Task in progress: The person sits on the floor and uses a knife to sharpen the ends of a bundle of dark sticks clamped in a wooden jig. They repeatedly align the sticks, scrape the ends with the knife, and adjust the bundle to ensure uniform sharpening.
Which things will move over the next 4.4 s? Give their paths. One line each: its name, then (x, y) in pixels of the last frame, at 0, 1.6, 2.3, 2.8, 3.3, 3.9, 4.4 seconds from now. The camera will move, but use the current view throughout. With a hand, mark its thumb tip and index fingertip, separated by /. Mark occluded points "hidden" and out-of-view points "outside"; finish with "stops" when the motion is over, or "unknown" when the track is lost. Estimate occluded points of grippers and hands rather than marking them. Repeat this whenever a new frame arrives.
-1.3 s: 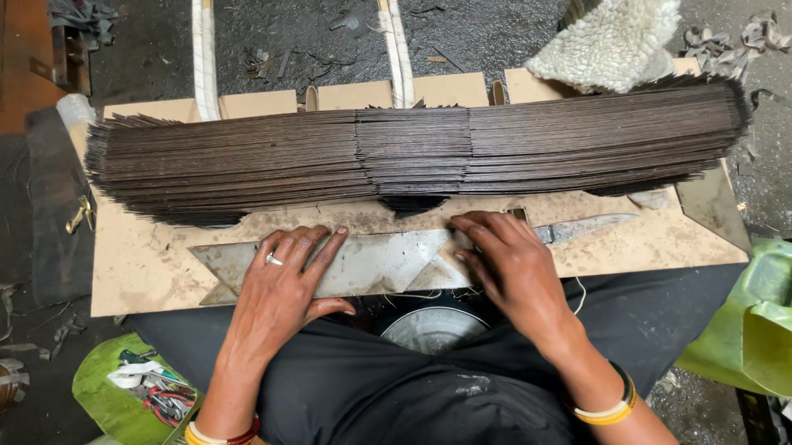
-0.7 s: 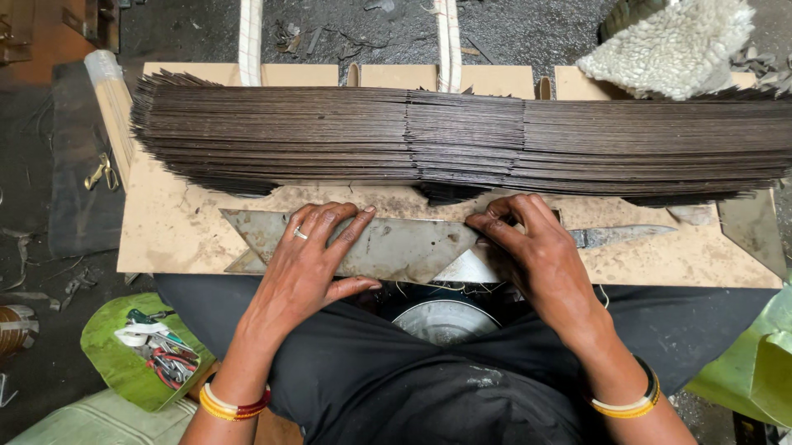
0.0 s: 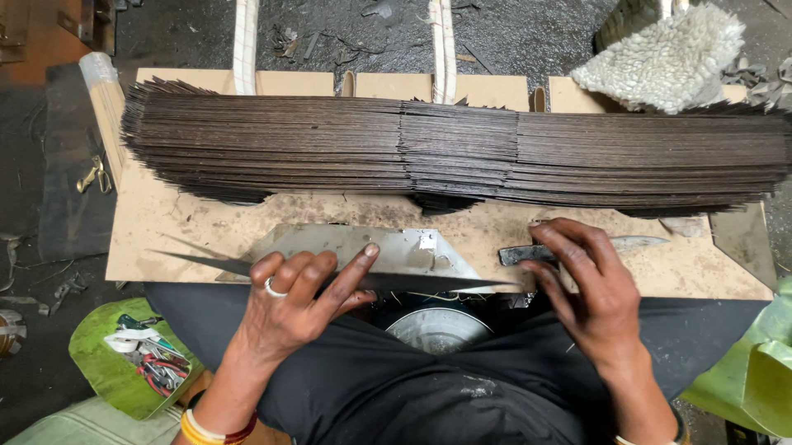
knife with black taped handle: (575, 248) (658, 247) (650, 290) (633, 287) (608, 275) (551, 271) (510, 267)
thin grey mitred metal sheet: (340, 278) hidden hidden hidden hidden outside (685, 160)
right hand: (529, 262)/(532, 225) (463, 178)/(460, 176) (520, 197)/(532, 198) (480, 203)/(473, 180) (500, 209)/(500, 189) (516, 221)/(517, 217) (516, 224)/(516, 220)

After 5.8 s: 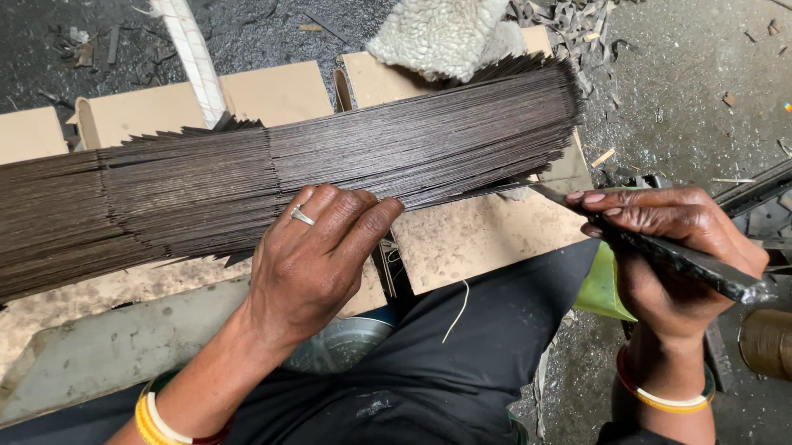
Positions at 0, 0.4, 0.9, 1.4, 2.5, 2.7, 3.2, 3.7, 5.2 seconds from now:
knife with black taped handle: (643, 245) (617, 250) (607, 246) (603, 255) (600, 256) (603, 267) (609, 279) (610, 287) (430, 291)
thin grey mitred metal sheet: (415, 208) (408, 208) (408, 208) (409, 207) (413, 210) (414, 212) (423, 212) (426, 214) (430, 223)
left hand: (365, 220)/(393, 198) (372, 221)/(390, 199) (374, 223)/(391, 198) (381, 223)/(394, 197) (387, 230)/(397, 205) (393, 230)/(403, 210) (412, 226)/(416, 212) (422, 226)/(426, 213) (423, 249)/(414, 236)
right hand: (627, 208)/(633, 223) (599, 213)/(603, 227) (602, 210)/(597, 220) (599, 214)/(594, 221) (580, 212)/(591, 224) (584, 222)/(593, 239) (580, 225)/(589, 246) (582, 231)/(585, 252) (477, 265)/(457, 248)

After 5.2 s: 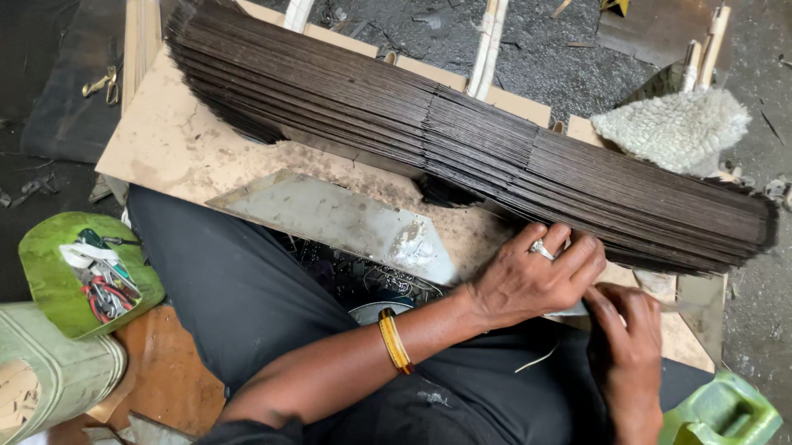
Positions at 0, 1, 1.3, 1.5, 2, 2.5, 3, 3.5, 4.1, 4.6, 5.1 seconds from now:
thin grey mitred metal sheet: (588, 253) (595, 245) (594, 243) (592, 243) (592, 236) (577, 235) (584, 238) hidden hidden hidden hidden
thin grey mitred metal sheet: (337, 225) (337, 225) (337, 225) (337, 225) (337, 225) (337, 225) (337, 225) (337, 225) (347, 226) (333, 212) (469, 301)
left hand: (586, 263)/(586, 248) (585, 255)/(581, 253) (581, 254)/(575, 253) (577, 255)/(574, 253) (576, 247)/(570, 247) (541, 271)/(566, 237) (540, 266)/(560, 239) (428, 260)/(448, 217) (345, 264)/(359, 193) (334, 252)/(341, 187) (458, 355)/(466, 290)
right hand: (594, 316)/(590, 290) (611, 260)/(614, 259) (610, 259)/(611, 257) (607, 256)/(606, 256) (604, 248)/(604, 253) (591, 261)/(603, 247) (600, 265)/(607, 251) (554, 278)/(552, 259) (420, 280)/(435, 231) (419, 282)/(437, 236) (530, 356)/(604, 310)

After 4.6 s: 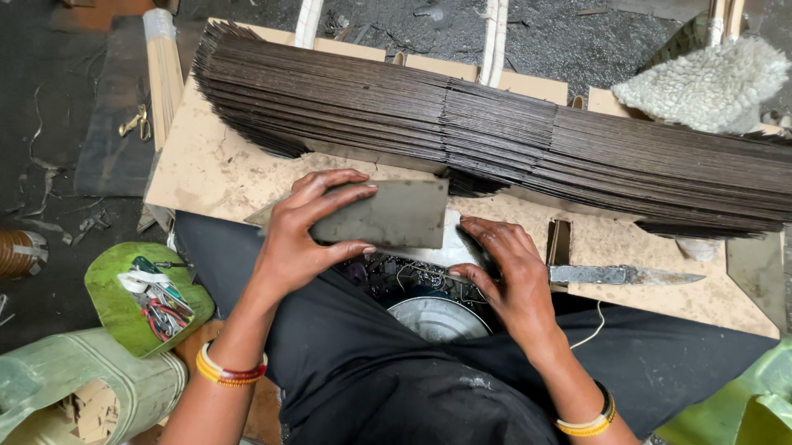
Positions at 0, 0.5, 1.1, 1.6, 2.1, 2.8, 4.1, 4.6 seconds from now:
thin grey mitred metal sheet: (365, 214) (507, 285) (626, 291) outside outside outside (788, 226) (790, 222)
left hand: (370, 252)/(371, 189) (502, 337)/(503, 274) (616, 347)/(618, 259) (552, 251)/(580, 211) (560, 247)/(570, 224) (562, 244)/(563, 235) (560, 249)/(561, 241) (559, 246)/(559, 242)
right hand: (456, 272)/(468, 226) (576, 332)/(648, 280) (619, 334)/(626, 319) outside (762, 241)/(720, 179) (753, 233)/(704, 177) (730, 236)/(679, 175) (727, 232)/(678, 174)

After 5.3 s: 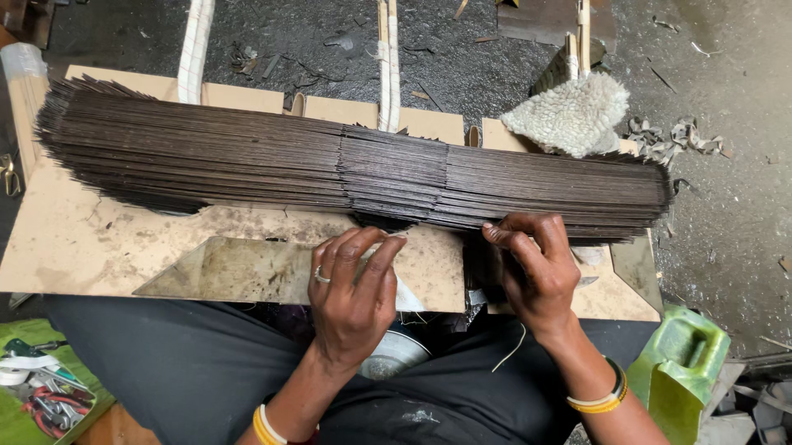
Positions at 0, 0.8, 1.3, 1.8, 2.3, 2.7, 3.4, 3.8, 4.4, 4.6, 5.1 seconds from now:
knife with black taped handle: (528, 291) (528, 291) (528, 291) (528, 291) (528, 291) (528, 291) (528, 291) (528, 291) (514, 295) (517, 301) (518, 253)
thin stained mitred metal sheet: (272, 272) (272, 272) (272, 272) (272, 272) (272, 272) (279, 284) (293, 279) (279, 275) (217, 257) (227, 273) (181, 245)
left hand: (388, 256)/(399, 234) (437, 239)/(445, 223) (426, 248)/(438, 228) (425, 251)/(436, 227) (307, 317)/(292, 241) (298, 314)/(297, 250) (302, 321)/(296, 249) (270, 293)/(297, 247) (191, 284)/(212, 261) (197, 291)/(216, 266) (164, 243)/(160, 224)
right hand: (498, 240)/(492, 226) (568, 242)/(568, 241) (561, 246)/(559, 243) (564, 251)/(559, 240) (435, 312)/(434, 275) (404, 325)/(394, 280) (410, 322)/(405, 285) (421, 301)/(415, 274) (529, 313)/(497, 273) (529, 325)/(507, 288) (514, 257)/(542, 255)

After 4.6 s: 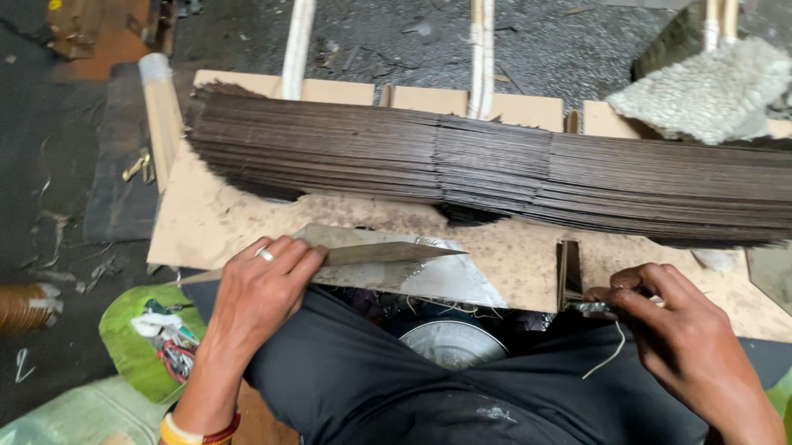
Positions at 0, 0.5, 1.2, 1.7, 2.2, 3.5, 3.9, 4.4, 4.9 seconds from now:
knife with black taped handle: (625, 305) (640, 253) (601, 241) (550, 296) (548, 299) (590, 260) (581, 274) (611, 247) (589, 267)
thin stained mitred metal sheet: (324, 257) (287, 227) (285, 223) (360, 202) (371, 196) (368, 190) (374, 197) (365, 203) (374, 199)
left hand: (300, 272)/(317, 251) (276, 227)/(274, 210) (273, 220)/(273, 198) (334, 198)/(350, 174) (350, 194)/(378, 171) (348, 187)/(363, 158) (344, 196)/(367, 167) (344, 203)/(356, 175) (349, 198)/(370, 168)
right hand: (639, 333)/(614, 290) (634, 256)/(673, 257) (603, 238)/(629, 240) (556, 304)/(563, 298) (555, 304)/(560, 304) (595, 257)/(595, 255) (597, 270)/(594, 270) (610, 243)/(618, 246) (597, 250)/(594, 251)

